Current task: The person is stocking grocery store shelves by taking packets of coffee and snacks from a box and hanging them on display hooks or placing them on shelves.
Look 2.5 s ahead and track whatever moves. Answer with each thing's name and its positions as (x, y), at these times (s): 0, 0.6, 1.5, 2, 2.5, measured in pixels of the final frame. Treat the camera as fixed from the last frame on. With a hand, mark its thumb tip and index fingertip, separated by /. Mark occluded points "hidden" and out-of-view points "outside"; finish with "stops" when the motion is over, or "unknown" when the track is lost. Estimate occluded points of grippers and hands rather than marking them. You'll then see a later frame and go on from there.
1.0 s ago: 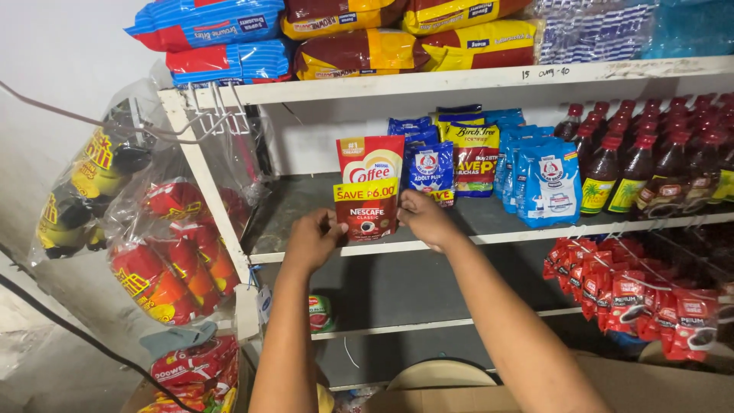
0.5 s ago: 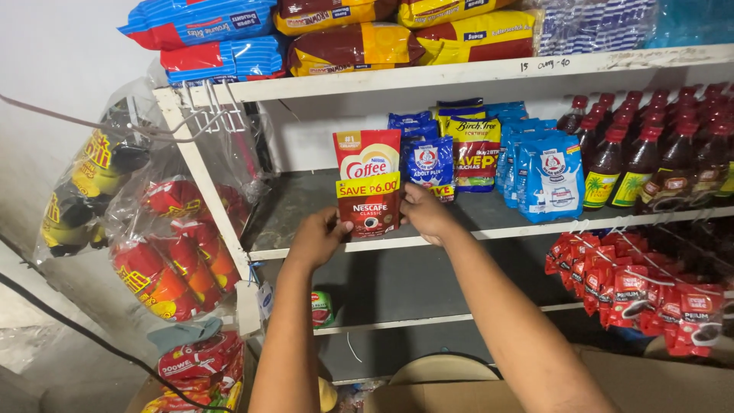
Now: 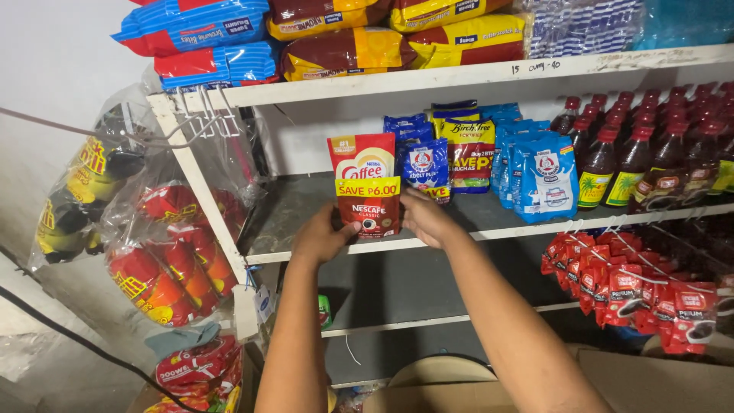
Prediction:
green tomato paste pouch: (323, 311) (323, 311) (328, 312) (330, 313) (443, 354)
left hand: (359, 228)/(341, 214) (362, 236)/(347, 218) (321, 271)/(316, 251) (331, 314)/(328, 305) (408, 346)/(410, 331)
right hand: (399, 193)/(386, 191) (382, 227)/(381, 200) (382, 233)/(391, 196) (390, 291)/(413, 264) (435, 370)/(437, 356)

